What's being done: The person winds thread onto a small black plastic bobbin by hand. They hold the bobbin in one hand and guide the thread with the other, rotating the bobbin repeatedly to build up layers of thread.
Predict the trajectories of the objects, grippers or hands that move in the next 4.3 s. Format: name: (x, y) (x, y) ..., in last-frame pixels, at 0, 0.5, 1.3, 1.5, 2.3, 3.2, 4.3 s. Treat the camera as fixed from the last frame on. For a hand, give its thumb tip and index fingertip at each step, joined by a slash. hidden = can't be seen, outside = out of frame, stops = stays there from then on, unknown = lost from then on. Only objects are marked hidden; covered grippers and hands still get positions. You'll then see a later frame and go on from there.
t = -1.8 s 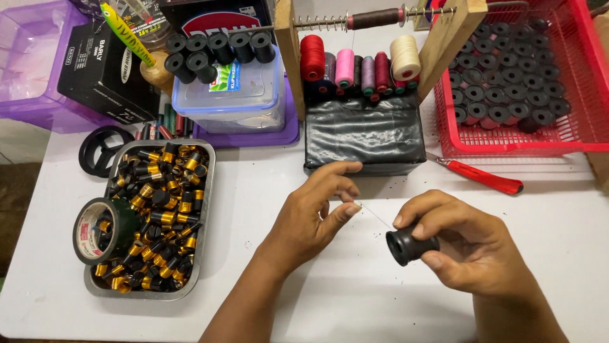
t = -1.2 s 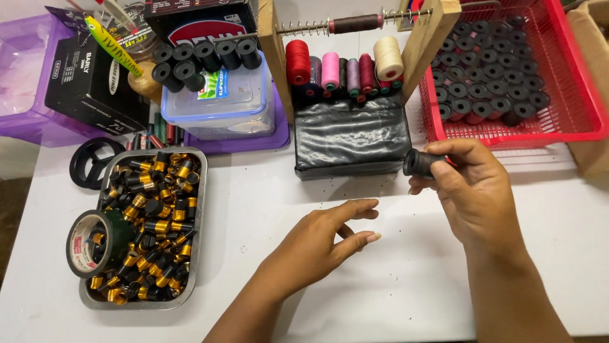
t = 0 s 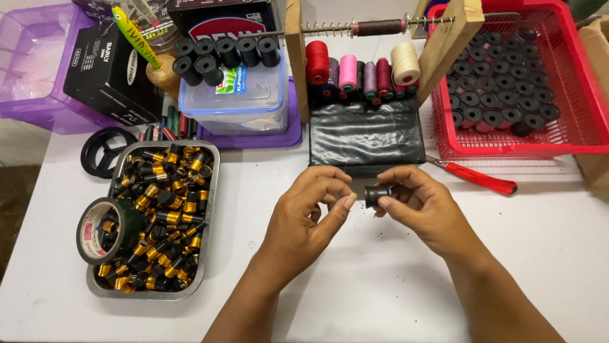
small black plastic bobbin: (379, 196) (367, 213) (369, 217) (372, 221) (450, 190) (413, 173) (366, 219)
left hand: (348, 197)/(351, 200) (336, 185)/(336, 189) (337, 184)/(336, 187) (340, 187)/(336, 193) (373, 226)/(370, 198) (375, 228)/(374, 226) (333, 186)/(331, 186)
right hand: (380, 202)/(379, 179) (370, 225)/(364, 200) (378, 226)/(370, 207) (382, 230)/(374, 214) (474, 200)/(469, 175) (422, 174)/(421, 162) (373, 230)/(368, 212)

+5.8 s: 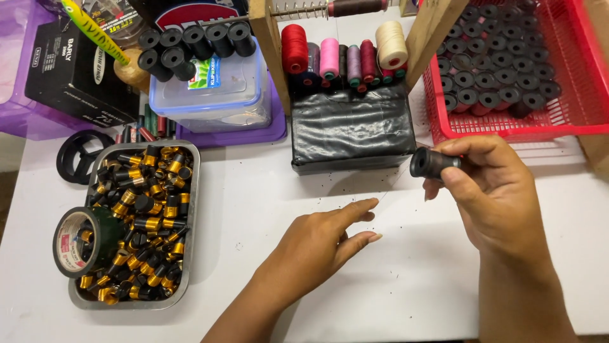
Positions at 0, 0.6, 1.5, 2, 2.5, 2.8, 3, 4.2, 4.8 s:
small black plastic bobbin: (435, 165) (405, 161) (358, 208) (361, 220) (391, 225) (416, 206) (421, 178) (362, 198) (359, 213)
left hand: (374, 239)/(376, 202) (368, 227)/(364, 229) (321, 186)/(320, 188) (327, 187)/(327, 187) (333, 191)/(330, 197) (353, 208)/(352, 175) (364, 225)/(361, 177) (333, 194)/(333, 197) (333, 193)/(334, 195)
right hand: (447, 170)/(451, 154) (412, 166)/(414, 151) (365, 220)/(359, 200) (370, 234)/(365, 221) (404, 237)/(407, 218) (432, 218)/(436, 195) (433, 187)/(441, 169) (368, 206)/(366, 186) (370, 226)/(364, 208)

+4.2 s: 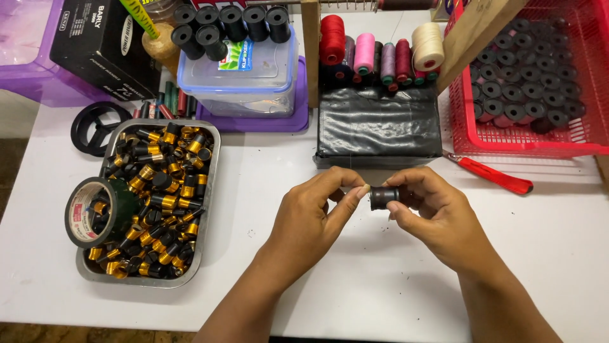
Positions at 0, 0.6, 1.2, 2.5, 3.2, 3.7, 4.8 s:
small black plastic bobbin: (384, 198) (383, 212) (421, 235) (416, 177) (388, 199) (380, 213) (432, 236)
left hand: (362, 191)/(360, 194) (361, 190)/(361, 192) (378, 210)/(374, 175) (391, 229)/(386, 231) (362, 196)/(360, 198) (354, 188)/(353, 190) (368, 202)/(370, 192)
right hand: (389, 207)/(389, 187) (392, 227)/(388, 208) (435, 250)/(436, 225) (423, 183)/(425, 167) (392, 211)/(390, 190) (388, 226)/(385, 209) (449, 254)/(450, 227)

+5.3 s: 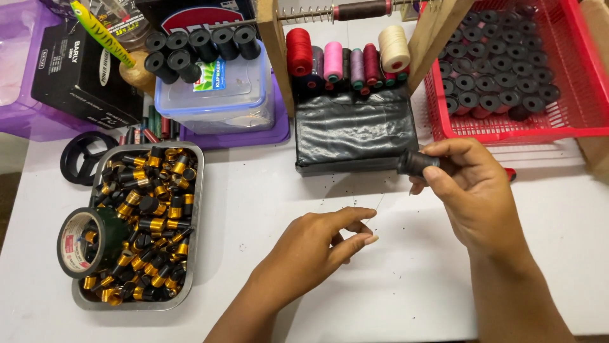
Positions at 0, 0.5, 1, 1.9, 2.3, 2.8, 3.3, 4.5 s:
small black plastic bobbin: (419, 165) (392, 174) (365, 201) (370, 217) (379, 207) (381, 194) (374, 193) (370, 196)
left hand: (368, 238)/(373, 219) (362, 225)/(358, 228) (336, 196)/(337, 197) (346, 201)/(343, 207) (356, 207)/(353, 212) (364, 216)/(368, 202) (361, 206)/(361, 202) (361, 214)/(362, 185)
right hand: (430, 170)/(431, 154) (398, 178)/(400, 164) (370, 212)/(369, 190) (381, 230)/(377, 217) (391, 222)/(391, 204) (388, 212)/(392, 187) (378, 207)/(369, 183) (377, 213)/(377, 188)

